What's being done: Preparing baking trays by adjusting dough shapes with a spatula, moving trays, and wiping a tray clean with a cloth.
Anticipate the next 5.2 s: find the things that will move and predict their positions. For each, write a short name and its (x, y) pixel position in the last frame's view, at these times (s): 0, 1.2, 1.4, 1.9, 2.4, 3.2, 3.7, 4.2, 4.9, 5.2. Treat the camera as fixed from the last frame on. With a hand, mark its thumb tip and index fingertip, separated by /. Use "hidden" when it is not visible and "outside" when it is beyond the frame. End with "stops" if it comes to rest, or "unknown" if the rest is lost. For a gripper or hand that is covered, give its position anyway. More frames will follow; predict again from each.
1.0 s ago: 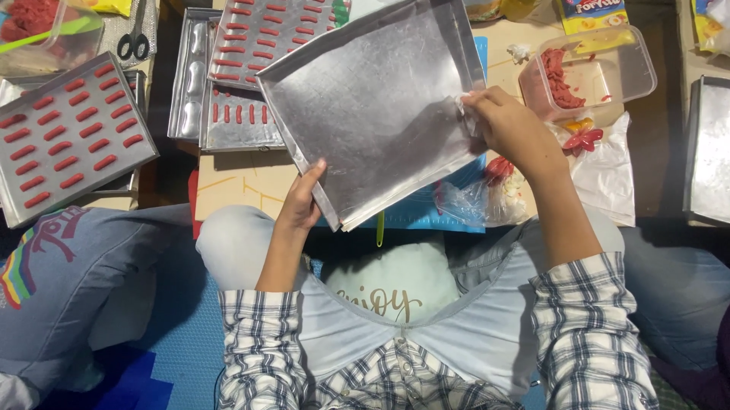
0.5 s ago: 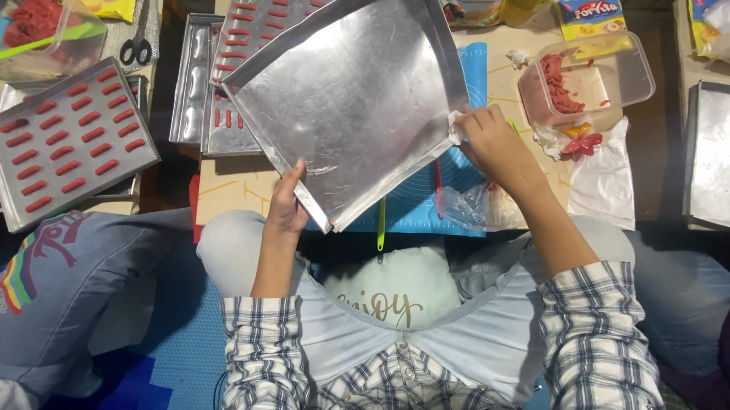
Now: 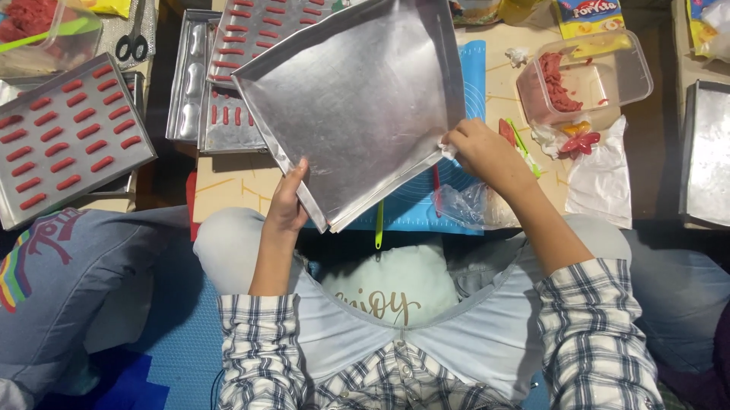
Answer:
empty square metal baking tray: (351, 108) (337, 94) (360, 99) (371, 110) (335, 98) (399, 140) (396, 137) (395, 141) (398, 123) (401, 125)
crumpled white wiping tissue: (447, 148) (529, 128) (472, 130) (454, 164) (564, 137) (550, 150) stops
red silicone spatula: (436, 184) (436, 184) (436, 184) (436, 184) (436, 184) hidden hidden hidden (462, 163) (461, 169)
left hand: (300, 164)/(315, 155) (300, 164)/(300, 149) (311, 166)/(313, 155) (313, 168)/(319, 153) (284, 158)/(300, 149) (379, 209)/(376, 209) (379, 199)/(378, 200) (394, 187)/(396, 196) (384, 189)/(399, 199) (399, 209)/(401, 203)
right hand: (459, 155)/(454, 142) (525, 139)/(530, 124) (480, 144)/(471, 126) (468, 160)/(461, 157) (579, 152)/(580, 122) (472, 217)/(477, 202) (476, 213)/(477, 203) (441, 193)/(445, 181) (445, 184)/(449, 170) (439, 189)/(439, 182)

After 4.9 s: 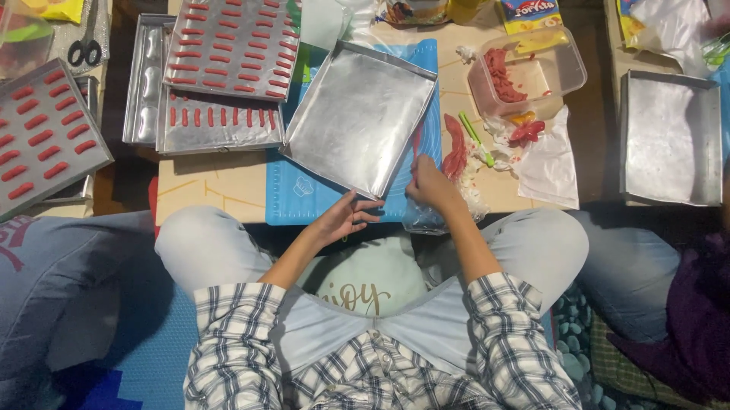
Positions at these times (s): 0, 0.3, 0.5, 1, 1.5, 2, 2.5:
red silicone spatula: (416, 148) (415, 153) (412, 158) (489, 128) (676, 124) (543, 129) hidden
piping bag with red dough: (454, 163) (454, 163) (454, 163) (454, 163) (479, 159) (404, 78) (346, 141)
left hand: (354, 187)/(369, 196) (368, 206)/(371, 201) (389, 235)/(390, 205) (432, 234)/(436, 206) (479, 110)/(492, 91) (389, 26)/(399, 15) (387, 154)/(389, 162)
right hand: (412, 180)/(415, 167) (406, 185)/(406, 178) (401, 192)/(409, 185) (467, 168)/(463, 156) (601, 156)/(574, 130) (486, 156)/(467, 157) (397, 173)/(400, 175)

